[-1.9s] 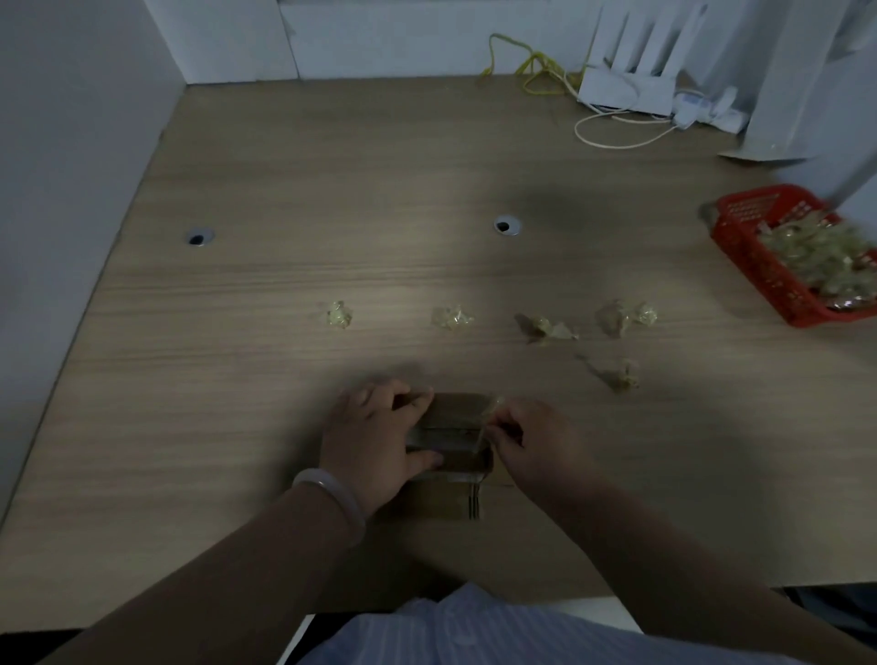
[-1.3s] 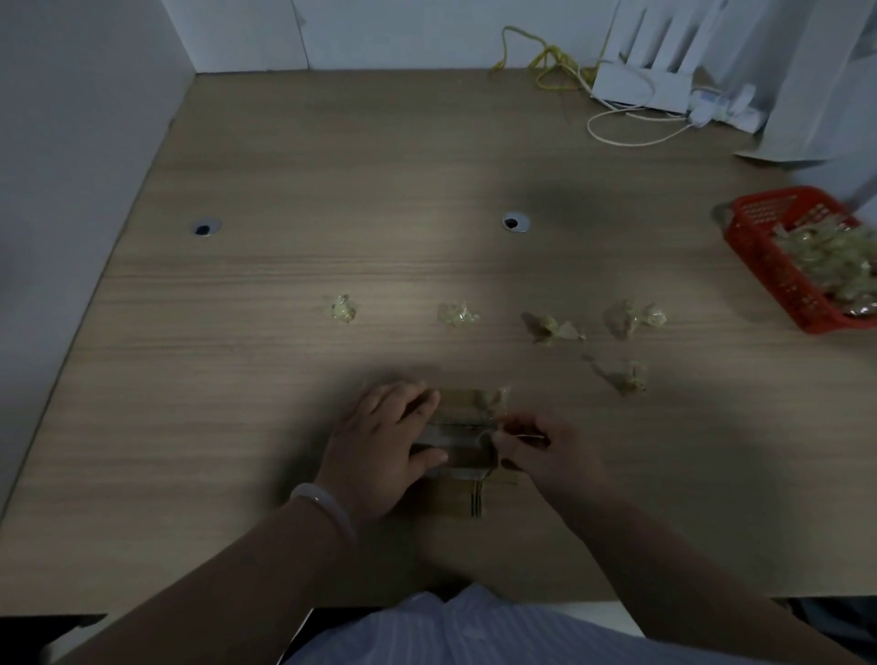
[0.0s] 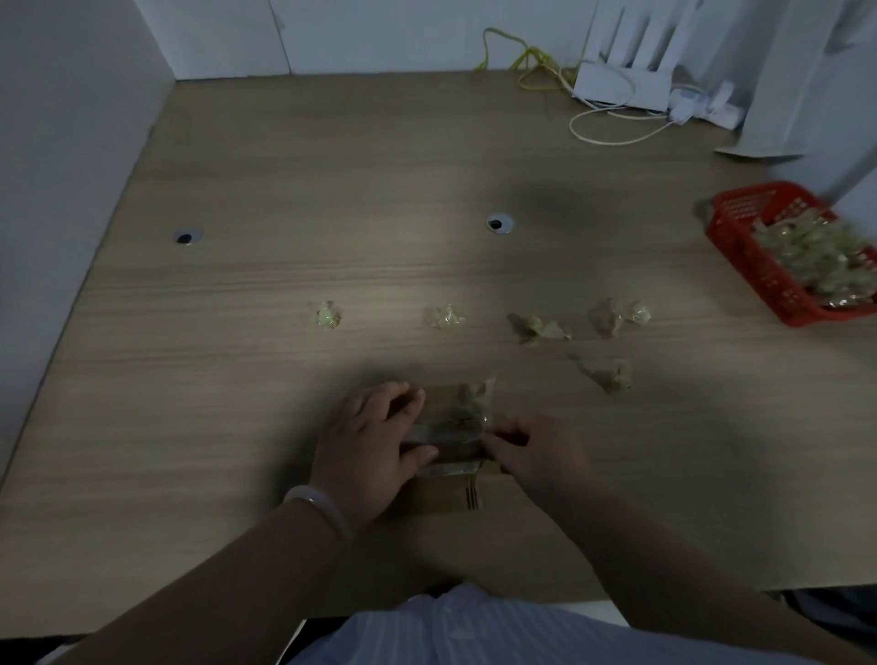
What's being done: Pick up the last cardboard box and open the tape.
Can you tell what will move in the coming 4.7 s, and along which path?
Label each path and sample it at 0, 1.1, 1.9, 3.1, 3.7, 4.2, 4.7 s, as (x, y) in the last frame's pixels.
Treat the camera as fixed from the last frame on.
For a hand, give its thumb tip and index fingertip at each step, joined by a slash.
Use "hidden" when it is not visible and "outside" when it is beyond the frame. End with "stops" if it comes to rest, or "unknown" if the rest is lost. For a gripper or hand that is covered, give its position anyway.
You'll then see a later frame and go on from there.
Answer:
small cardboard box marked 14#: (436, 446) (437, 450) (402, 458) (406, 468) (403, 471) (409, 463) (404, 462)
strip of clear packing tape: (478, 411) (442, 400) (376, 407) (366, 405) (364, 407) (383, 412) (406, 407)
left hand: (431, 443)/(418, 386) (435, 442)/(420, 379) (366, 419)/(368, 362) (353, 434)/(368, 420) (369, 446)/(342, 404) (370, 447)/(361, 404) (372, 446)/(390, 420)
right hand: (481, 433)/(484, 434) (451, 410)/(457, 424) (405, 446)/(387, 409) (356, 441)/(368, 424) (381, 422)/(378, 422) (402, 398)/(401, 408) (411, 429)/(408, 418)

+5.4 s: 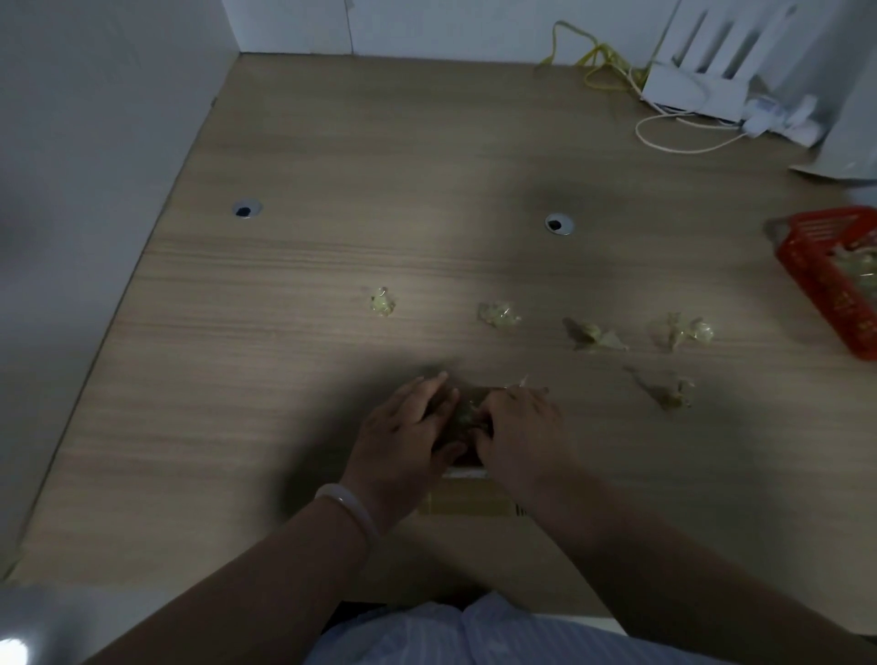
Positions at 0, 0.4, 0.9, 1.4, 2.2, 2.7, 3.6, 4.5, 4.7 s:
small cardboard box marked 14#: (467, 455) (476, 449) (476, 451) (482, 450) (485, 450) (489, 450) (494, 447) stops
strip of clear packing tape: (473, 411) (520, 413) (512, 405) (526, 409) (526, 415) (534, 409) (541, 418) (538, 432) (586, 406)
left hand: (458, 441)/(449, 389) (460, 437)/(453, 382) (461, 438)/(464, 385) (464, 437)/(465, 386) (465, 439)/(467, 390) (469, 442)/(489, 394) (484, 449)/(489, 397) stops
right hand: (471, 423)/(479, 410) (533, 405)/(545, 407) (496, 430)/(513, 389) (539, 429)/(536, 413) (531, 442)/(529, 423) (531, 428)/(557, 428) (560, 432)/(553, 398) (549, 429)/(540, 421) (593, 401)/(600, 402)

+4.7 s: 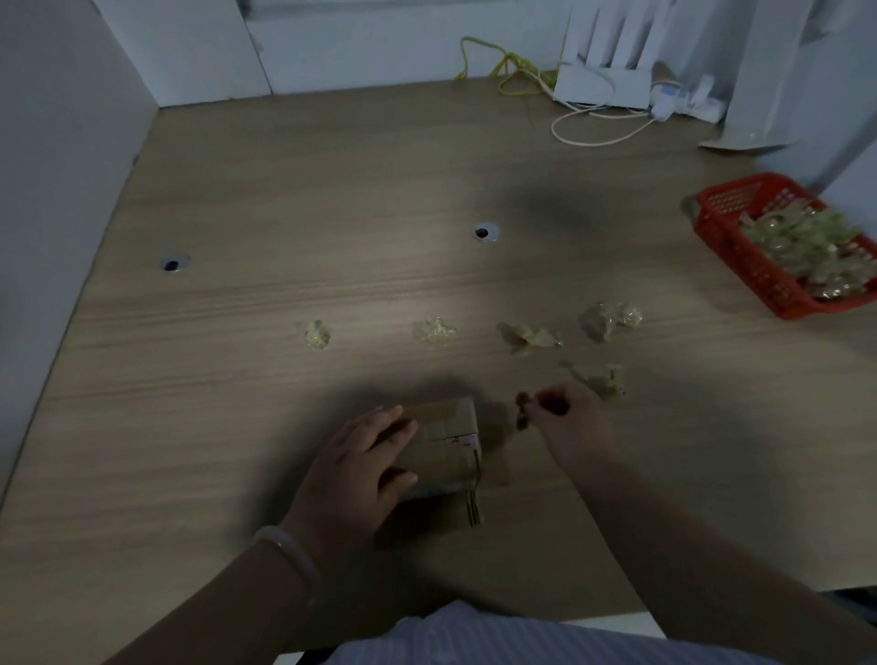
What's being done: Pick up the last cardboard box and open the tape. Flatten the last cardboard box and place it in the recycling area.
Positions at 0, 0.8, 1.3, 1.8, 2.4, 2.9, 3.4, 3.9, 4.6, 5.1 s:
small cardboard box marked 14#: (428, 463) (413, 453) (413, 456) (399, 424) (391, 468) (391, 473) (391, 479) (392, 481) (396, 500) (596, 569)
strip of clear packing tape: (526, 409) (544, 386) (544, 386) (544, 386) (544, 386) (544, 386) (544, 386) (544, 386) (544, 386) hidden
left hand: (411, 473)/(412, 418) (345, 442)/(349, 443) (381, 469)/(370, 402) (364, 441)/(306, 362) (345, 561)/(376, 502) (381, 509)/(367, 458) (382, 502)/(365, 450) (375, 508)/(344, 443) (341, 536)/(328, 516) (500, 571)/(483, 526)
right hand: (525, 404)/(533, 403) (485, 432)/(467, 425) (445, 450)/(441, 399) (442, 414)/(452, 354) (451, 474)/(465, 435) (437, 495)/(424, 432) (417, 485)/(423, 433) (431, 490)/(441, 435) (457, 529)/(488, 502) outside/(749, 659)

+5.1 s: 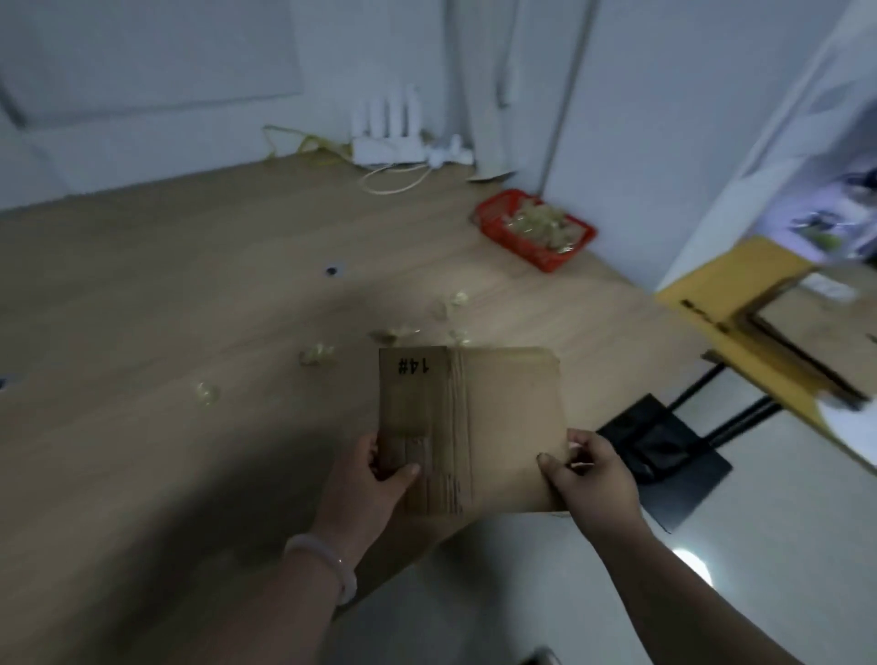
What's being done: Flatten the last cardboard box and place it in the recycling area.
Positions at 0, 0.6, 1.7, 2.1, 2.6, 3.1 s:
small cardboard box marked 14#: (471, 431) outside outside outside (876, 317) (855, 323)
left hand: (417, 463)/(395, 441) outside/(855, 424) outside outside (875, 339)/(844, 333) (874, 345)/(833, 317)
right hand: (539, 456)/(560, 434) outside outside outside outside outside/(856, 304)

